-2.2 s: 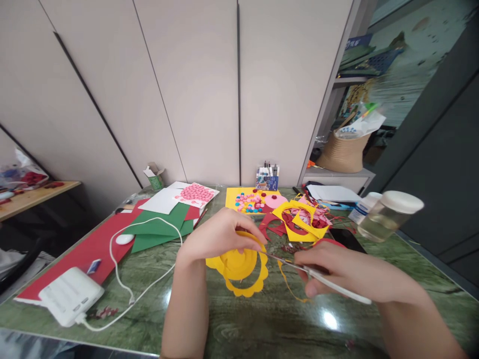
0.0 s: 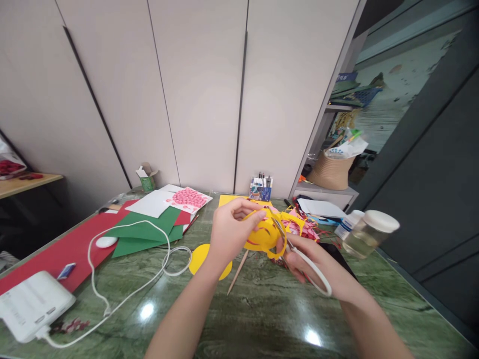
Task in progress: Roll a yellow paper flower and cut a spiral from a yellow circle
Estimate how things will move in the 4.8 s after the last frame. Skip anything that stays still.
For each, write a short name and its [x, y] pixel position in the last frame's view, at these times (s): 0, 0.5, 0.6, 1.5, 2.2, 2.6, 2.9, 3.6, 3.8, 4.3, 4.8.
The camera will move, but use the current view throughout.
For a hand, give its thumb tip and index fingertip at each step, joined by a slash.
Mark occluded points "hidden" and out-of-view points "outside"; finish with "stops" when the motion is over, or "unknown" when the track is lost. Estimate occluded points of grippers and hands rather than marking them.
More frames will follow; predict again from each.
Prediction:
yellow scalloped paper spiral: [263, 233] [264, 233] [264, 233] [258, 236] [244, 248] [246, 236] [248, 240] [241, 250] [238, 254] [230, 265] [232, 261]
scissors with white and red handles: [295, 250] [296, 250] [295, 250] [295, 252] [290, 258] [290, 251] [292, 254] [292, 261] [291, 263] [292, 274] [292, 271]
left hand: [265, 213]/[262, 212] [267, 212]/[262, 211] [267, 212]/[263, 211] [263, 214]/[261, 211] [254, 228]/[256, 226] [249, 217]/[252, 211] [251, 219]/[252, 214] [249, 229]/[253, 228] [250, 232]/[254, 232] [247, 248]/[255, 248] [247, 243]/[254, 244]
right hand: [286, 256]/[284, 261] [294, 255]/[279, 260] [288, 255]/[280, 259] [285, 256]/[283, 263] [285, 271]/[290, 277] [281, 262]/[288, 268] [282, 265]/[285, 270] [289, 275]/[296, 281] [288, 279]/[297, 285] [287, 297]/[298, 293] [286, 291]/[292, 288]

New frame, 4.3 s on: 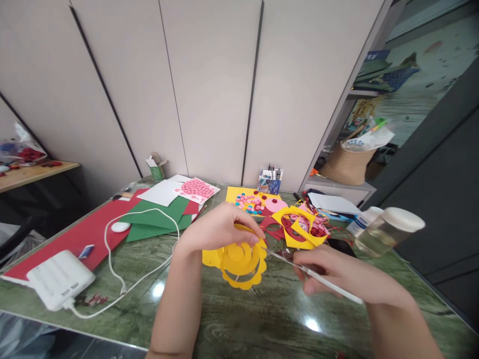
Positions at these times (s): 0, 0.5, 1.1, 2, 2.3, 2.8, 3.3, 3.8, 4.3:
yellow scalloped paper spiral: [242, 256] [243, 253] [269, 227] [273, 228] [267, 227] [270, 227] [270, 226] [270, 232] [263, 238]
scissors with white and red handles: [305, 269] [305, 266] [313, 249] [315, 246] [313, 248] [312, 245] [315, 246] [315, 249] [313, 252]
left hand: [259, 240]/[267, 241] [259, 235]/[266, 237] [273, 209]/[277, 206] [278, 207]/[277, 203] [273, 209]/[273, 205] [275, 208]/[272, 204] [271, 204]/[271, 198] [273, 210]/[272, 207] [272, 214]/[273, 214]
right hand: [301, 292]/[310, 288] [299, 286]/[304, 282] [313, 260]/[292, 258] [313, 252]/[297, 257] [309, 255]/[294, 260] [306, 252]/[295, 255] [307, 252]/[301, 258] [309, 257]/[300, 261] [308, 263]/[298, 265]

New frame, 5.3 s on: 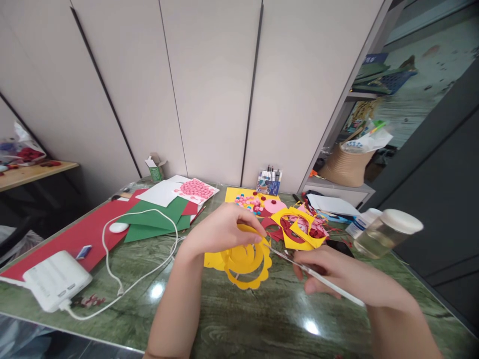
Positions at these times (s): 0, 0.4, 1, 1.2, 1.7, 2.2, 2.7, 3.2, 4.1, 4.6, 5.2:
yellow scalloped paper spiral: [245, 256] [242, 260] [241, 262] [244, 251] [268, 227] [277, 228] [277, 227] [272, 229] [253, 239] [253, 243] [243, 255]
scissors with white and red handles: [305, 268] [304, 272] [304, 273] [304, 267] [308, 252] [308, 247] [311, 246] [311, 248] [306, 255] [306, 257] [304, 268]
left hand: [258, 238]/[264, 240] [256, 245]/[264, 248] [257, 246]/[264, 251] [258, 237]/[265, 240] [273, 210]/[272, 206] [281, 211]/[276, 208] [277, 210]/[275, 203] [275, 210]/[271, 204] [264, 216]/[266, 211] [264, 222]/[267, 221] [259, 237]/[264, 238]
right hand: [300, 288]/[308, 286] [300, 292]/[306, 290] [298, 291]/[307, 290] [299, 289]/[302, 282] [311, 262]/[289, 263] [304, 253]/[290, 256] [305, 252]/[295, 256] [304, 256]/[299, 261] [302, 270]/[309, 276] [297, 271]/[297, 272] [297, 288]/[305, 286]

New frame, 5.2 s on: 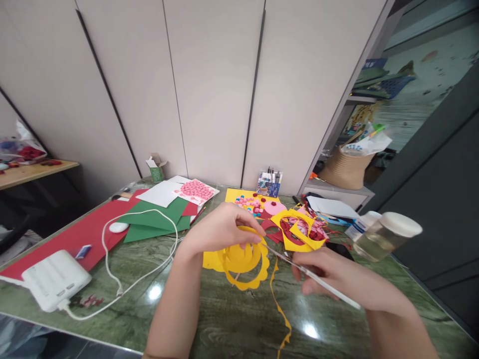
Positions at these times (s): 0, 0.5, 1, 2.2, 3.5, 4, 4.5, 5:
yellow scalloped paper spiral: [244, 256] [239, 264] [240, 258] [277, 229] [280, 227] [269, 228] [258, 236] [253, 244]
scissors with white and red handles: [304, 269] [303, 276] [302, 271] [311, 250] [316, 247] [316, 250] [312, 256] [308, 261]
left hand: [260, 238]/[265, 239] [258, 249]/[264, 253] [258, 244]/[264, 247] [279, 209]/[274, 205] [279, 209]/[274, 201] [274, 206]/[270, 201] [269, 213]/[269, 211] [267, 223]/[270, 223]
right hand: [297, 289]/[305, 288] [297, 295]/[304, 295] [296, 290]/[298, 284] [310, 259]/[293, 261] [310, 254]/[298, 258] [307, 259]/[303, 264] [302, 264]/[299, 269] [301, 274]/[306, 280]

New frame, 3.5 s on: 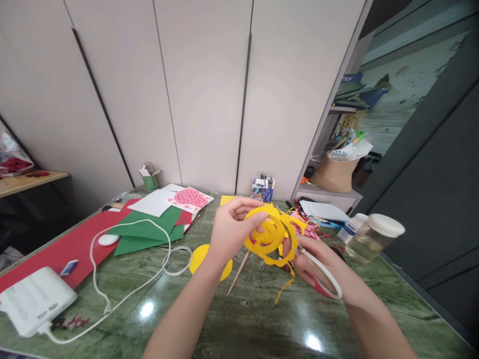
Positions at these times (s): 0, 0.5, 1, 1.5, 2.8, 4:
yellow scalloped paper spiral: [268, 233] [258, 234] [248, 243] [243, 251] [233, 260] [272, 235]
scissors with white and red handles: [303, 251] [303, 254] [299, 260] [297, 265] [293, 272] [301, 252]
left hand: [267, 215]/[262, 208] [262, 213]/[258, 208] [258, 220]/[258, 218] [256, 230]/[259, 229] [250, 244]/[255, 245] [273, 215]/[268, 212]
right hand: [297, 258]/[288, 263] [294, 263]/[293, 269] [290, 269]/[289, 274] [289, 279]/[296, 285] [288, 296]/[293, 289] [291, 254]/[283, 261]

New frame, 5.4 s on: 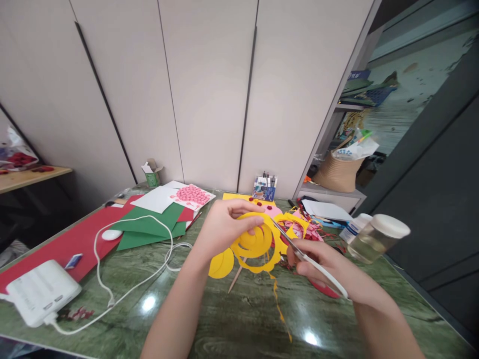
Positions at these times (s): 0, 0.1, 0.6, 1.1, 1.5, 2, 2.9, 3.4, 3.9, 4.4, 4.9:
yellow scalloped paper spiral: [254, 240] [252, 243] [241, 253] [244, 244] [245, 248] [241, 251] [234, 263] [248, 236] [274, 232] [274, 233] [269, 227]
scissors with white and red handles: [302, 256] [302, 256] [299, 263] [297, 258] [293, 260] [293, 264] [292, 276] [296, 257] [301, 250] [300, 249] [305, 249]
left hand: [264, 218]/[264, 213] [263, 220]/[265, 216] [257, 234]/[261, 232] [254, 221]/[255, 219] [256, 226]/[257, 226] [256, 229]/[258, 231] [252, 245]/[258, 250] [259, 218]/[261, 217] [273, 210]/[272, 208] [273, 211]/[273, 207] [267, 210]/[265, 203]
right hand: [296, 267]/[295, 271] [296, 269]/[296, 273] [294, 281]/[301, 283] [291, 273]/[293, 274] [290, 275]/[285, 273] [289, 279]/[290, 280] [286, 296]/[297, 295] [291, 269]/[282, 268] [298, 256]/[281, 256] [293, 252]/[286, 258] [299, 254]/[293, 260]

